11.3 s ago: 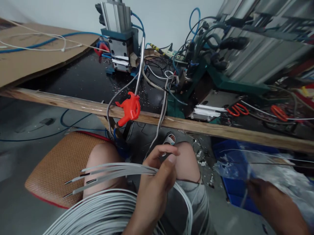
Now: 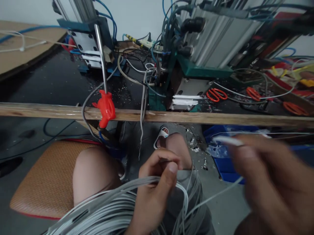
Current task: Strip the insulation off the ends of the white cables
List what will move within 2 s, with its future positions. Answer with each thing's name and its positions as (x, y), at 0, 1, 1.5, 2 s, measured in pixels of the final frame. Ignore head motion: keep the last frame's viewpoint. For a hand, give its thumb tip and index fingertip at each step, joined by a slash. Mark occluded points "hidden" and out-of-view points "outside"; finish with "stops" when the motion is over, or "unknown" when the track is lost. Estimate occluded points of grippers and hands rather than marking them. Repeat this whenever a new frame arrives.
bundle of white cables: (110, 206) (95, 210) (93, 203) (106, 182)
single white cable: (231, 142) (171, 171) (163, 172) (176, 166)
left hand: (173, 160)/(178, 162) (164, 163)/(165, 168) (161, 164)/(159, 169) (160, 153)/(158, 161)
right hand: (238, 151)/(225, 142) (181, 176)/(171, 173) (173, 179)/(163, 176) (168, 174)/(160, 164)

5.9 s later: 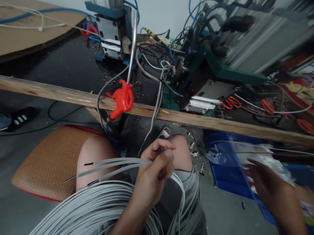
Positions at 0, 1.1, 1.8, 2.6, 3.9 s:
bundle of white cables: (103, 199) (111, 197) (108, 197) (118, 198) (119, 179)
single white cable: hidden (190, 163) (185, 168) (187, 165) (203, 164)
left hand: (175, 148)/(173, 150) (187, 157)/(183, 162) (181, 161)/(181, 165) (186, 160)/(182, 167) (160, 136)/(151, 147)
right hand: (241, 164)/(239, 165) (188, 165)/(183, 180) (185, 172)/(179, 183) (186, 171)/(178, 165) (210, 175)/(193, 164)

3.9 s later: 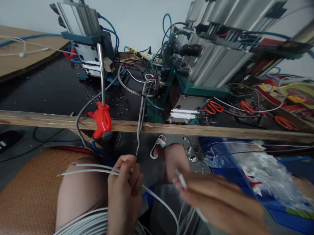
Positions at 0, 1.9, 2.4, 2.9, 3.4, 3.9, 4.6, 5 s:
bundle of white cables: (93, 215) (116, 182) (94, 215) outside outside outside outside outside
single white cable: (184, 183) (194, 152) (186, 194) (163, 203) (188, 203) hidden hidden hidden
single white cable: hidden hidden hidden hidden hidden (170, 196) (195, 205) (185, 195)
left hand: (142, 154)/(135, 167) (152, 155)/(145, 171) (164, 171)/(162, 167) (164, 187)/(161, 189) (150, 173)/(156, 173) (159, 182)/(173, 177) (185, 188)/(186, 191) (181, 190)/(182, 197)
right hand: (192, 194)/(174, 184) (187, 124)/(182, 117) (181, 182)/(171, 175) (172, 209)/(154, 205) (244, 164)/(244, 168) (178, 195)/(171, 197) (191, 195)/(177, 179) (179, 188)/(167, 173)

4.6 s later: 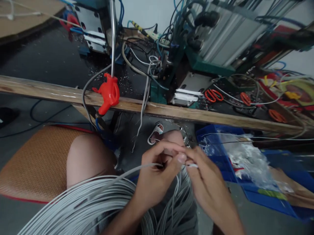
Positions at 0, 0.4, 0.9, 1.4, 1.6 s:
bundle of white cables: (96, 202) (97, 196) (97, 195) stops
single white cable: (192, 166) (184, 160) (178, 160) stops
left hand: (185, 152)/(186, 154) (182, 154)/(182, 158) (176, 154)/(177, 160) (177, 153)/(175, 157) (177, 152)/(175, 158)
right hand: (189, 160)/(177, 149) (178, 157)/(168, 147) (179, 162)/(171, 162) stops

